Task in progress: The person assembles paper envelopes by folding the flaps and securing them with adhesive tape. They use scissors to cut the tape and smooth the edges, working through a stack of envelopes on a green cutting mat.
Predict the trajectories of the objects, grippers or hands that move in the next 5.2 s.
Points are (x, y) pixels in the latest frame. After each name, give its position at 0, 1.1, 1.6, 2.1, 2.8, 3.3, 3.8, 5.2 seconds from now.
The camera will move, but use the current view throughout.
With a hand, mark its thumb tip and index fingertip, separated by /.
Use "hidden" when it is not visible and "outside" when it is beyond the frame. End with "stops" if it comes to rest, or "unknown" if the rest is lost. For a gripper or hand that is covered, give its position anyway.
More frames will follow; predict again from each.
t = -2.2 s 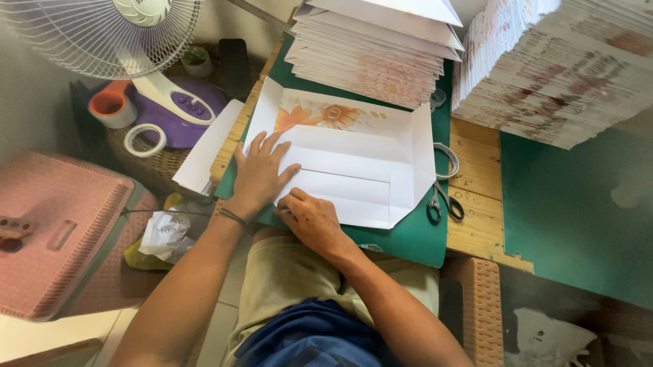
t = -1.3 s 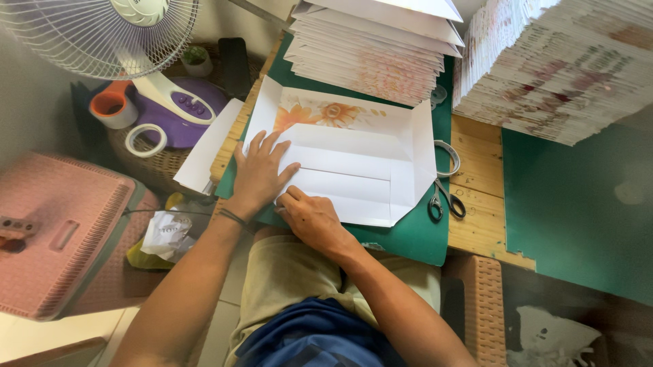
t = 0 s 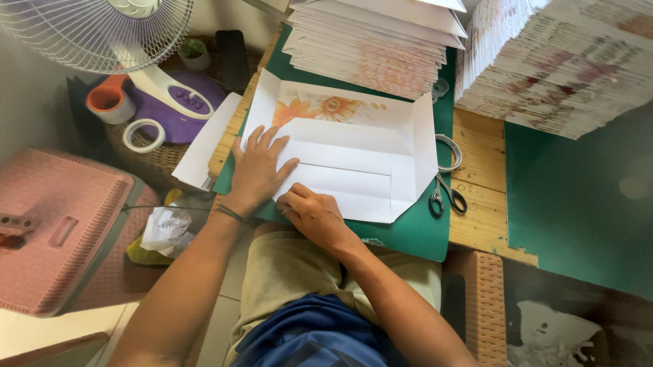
white tape backing strip: hidden (306, 187) (589, 225) hidden hidden hidden hidden hidden
left hand: (295, 164)/(285, 139) (296, 163)/(285, 140) (297, 166)/(287, 140) (296, 163)/(284, 138) (298, 163)/(285, 139) (233, 116)/(218, 107) (302, 176)/(295, 145) (199, 181)/(191, 172)
right hand: (282, 207)/(283, 205) (308, 182)/(310, 185) (577, 177)/(579, 185) (649, 273)/(647, 279) (397, 186)/(400, 169) (400, 188)/(403, 179) (340, 211)/(336, 208) (416, 187)/(419, 174)

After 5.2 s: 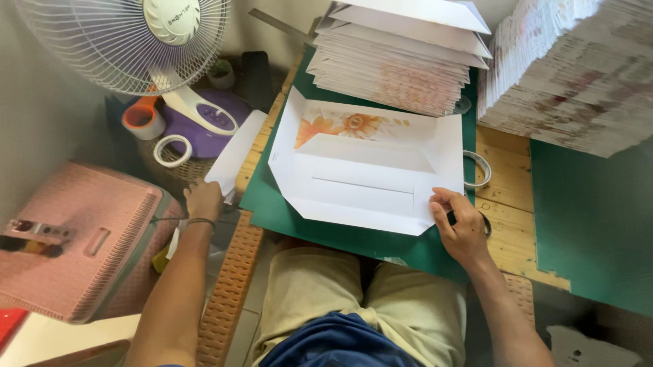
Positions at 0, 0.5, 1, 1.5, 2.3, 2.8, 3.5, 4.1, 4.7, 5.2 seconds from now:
white cardboard insert strip: (235, 153) (230, 133) (365, 189) (365, 184) (362, 189) (361, 187) (379, 191) (381, 191) hidden hidden
left hand: (221, 198)/(213, 189) (197, 127)/(173, 114) (300, 187)/(302, 173) (300, 192)/(302, 171) (342, 212)/(333, 196) (374, 225)/(357, 191) (323, 179)/(299, 152) (292, 170)/(297, 146) (322, 230)/(305, 183) (324, 199)/(314, 176)
right hand: (434, 203)/(436, 191) (423, 205)/(426, 195) (428, 203)/(425, 192) (425, 207)/(433, 190) (423, 209)/(427, 199) (421, 194)/(418, 168) (323, 206)/(330, 195) (317, 197)/(337, 202) (385, 187)/(382, 169) (380, 200)/(396, 178)

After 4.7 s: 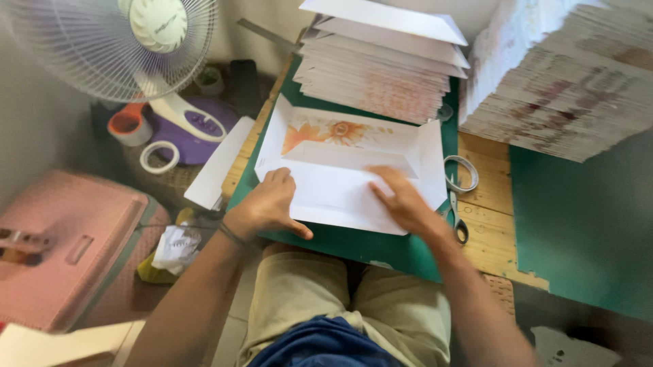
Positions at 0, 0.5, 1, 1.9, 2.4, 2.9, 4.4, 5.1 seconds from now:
white floral paper envelope: (352, 165) (346, 162) (348, 164) (351, 158) (350, 175) (495, 189) hidden hidden
white floral paper envelope: (386, 18) (386, 18) (386, 18) (386, 18) (386, 18) (386, 18) (338, 187) (341, 183)
left hand: (308, 228)/(291, 183) (310, 198)/(300, 175) (317, 184)/(298, 148) (313, 189)/(288, 152) (333, 204)/(309, 165) (329, 186)/(317, 156) (296, 196)/(289, 188) (296, 188)/(298, 162)
right hand: (370, 186)/(366, 168) (365, 199)/(380, 177) (390, 162)/(410, 145) (382, 204)/(405, 169) (341, 212)/(357, 180) (465, 214)/(493, 207) (391, 229)/(387, 220) (457, 187)/(463, 174)

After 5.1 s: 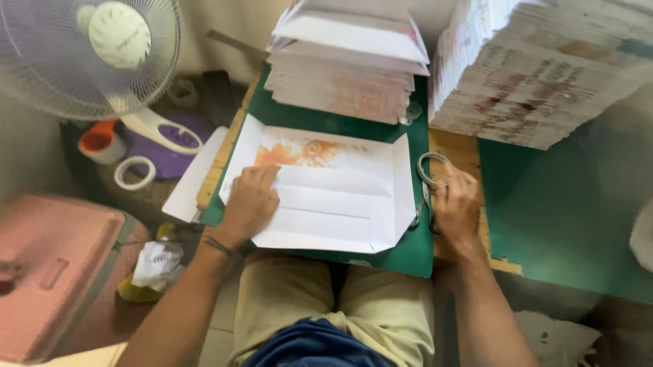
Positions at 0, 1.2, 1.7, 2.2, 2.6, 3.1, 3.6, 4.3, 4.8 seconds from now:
thin white tape roll: (436, 170) (359, 221) (356, 225) (354, 228) (351, 226) (351, 224) (352, 223) (347, 225) (346, 219)
left hand: (278, 196)/(278, 169) (327, 226)/(330, 219) (326, 226)/(330, 223) (328, 228)/(337, 226) (328, 228)/(334, 225) (327, 227)/(333, 225) (327, 228)/(332, 224) (325, 227)/(333, 220) (326, 224)/(332, 212)
right hand: (437, 183)/(441, 170) (388, 232)/(382, 240) (385, 237)/(380, 244) (379, 233)/(383, 247) (371, 236)/(377, 248) (372, 234)/(375, 246) (370, 233)/(360, 238) (368, 238)/(358, 240) (361, 236)/(355, 234)

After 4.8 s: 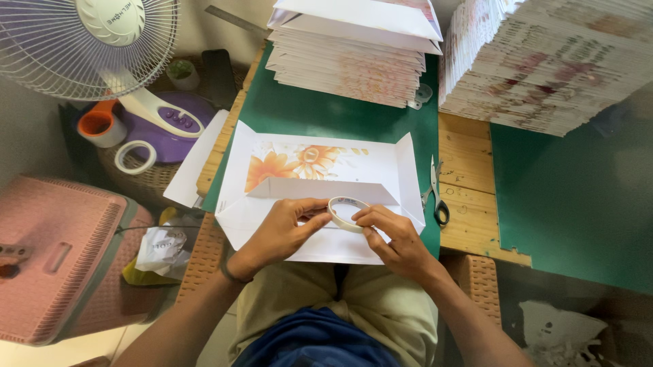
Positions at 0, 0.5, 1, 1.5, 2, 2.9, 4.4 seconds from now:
thin white tape roll: (350, 214) (352, 222) (358, 240) (354, 233) (351, 210) (391, 214) (421, 207)
left hand: (329, 218)/(336, 205) (336, 229)/(334, 211) (340, 250)/(334, 248) (333, 234)/(332, 234) (342, 224)/(346, 203) (269, 179)/(265, 177) (272, 177)/(263, 169)
right hand: (367, 230)/(360, 228) (378, 229)/(364, 236) (374, 240)/(374, 250) (378, 235)/(356, 238) (360, 229)/(361, 223) (386, 194)/(382, 192) (415, 189)/(403, 183)

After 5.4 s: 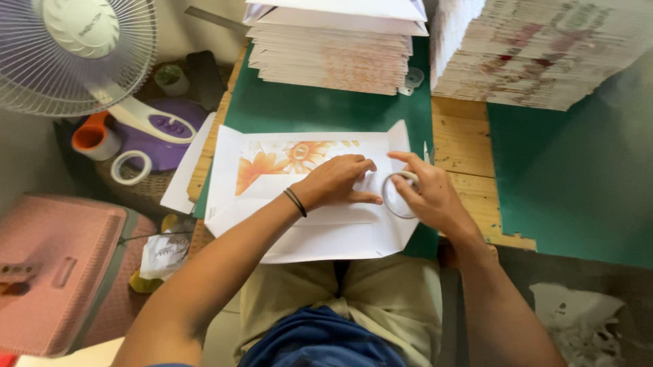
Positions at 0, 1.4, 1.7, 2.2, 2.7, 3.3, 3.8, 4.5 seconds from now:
white floral paper envelope: (311, 193) (294, 195) stops
thin white tape roll: (403, 195) (342, 152) (340, 151) (336, 163) (335, 163) (337, 165) (338, 167) (338, 173)
left hand: (374, 196)/(369, 174) (329, 145)/(337, 162) (328, 146)/(336, 161) (324, 154)/(334, 166) (324, 157)/(333, 165) (325, 157)/(331, 169) stops
right hand: (393, 177)/(391, 154) (376, 185)/(374, 173) stops

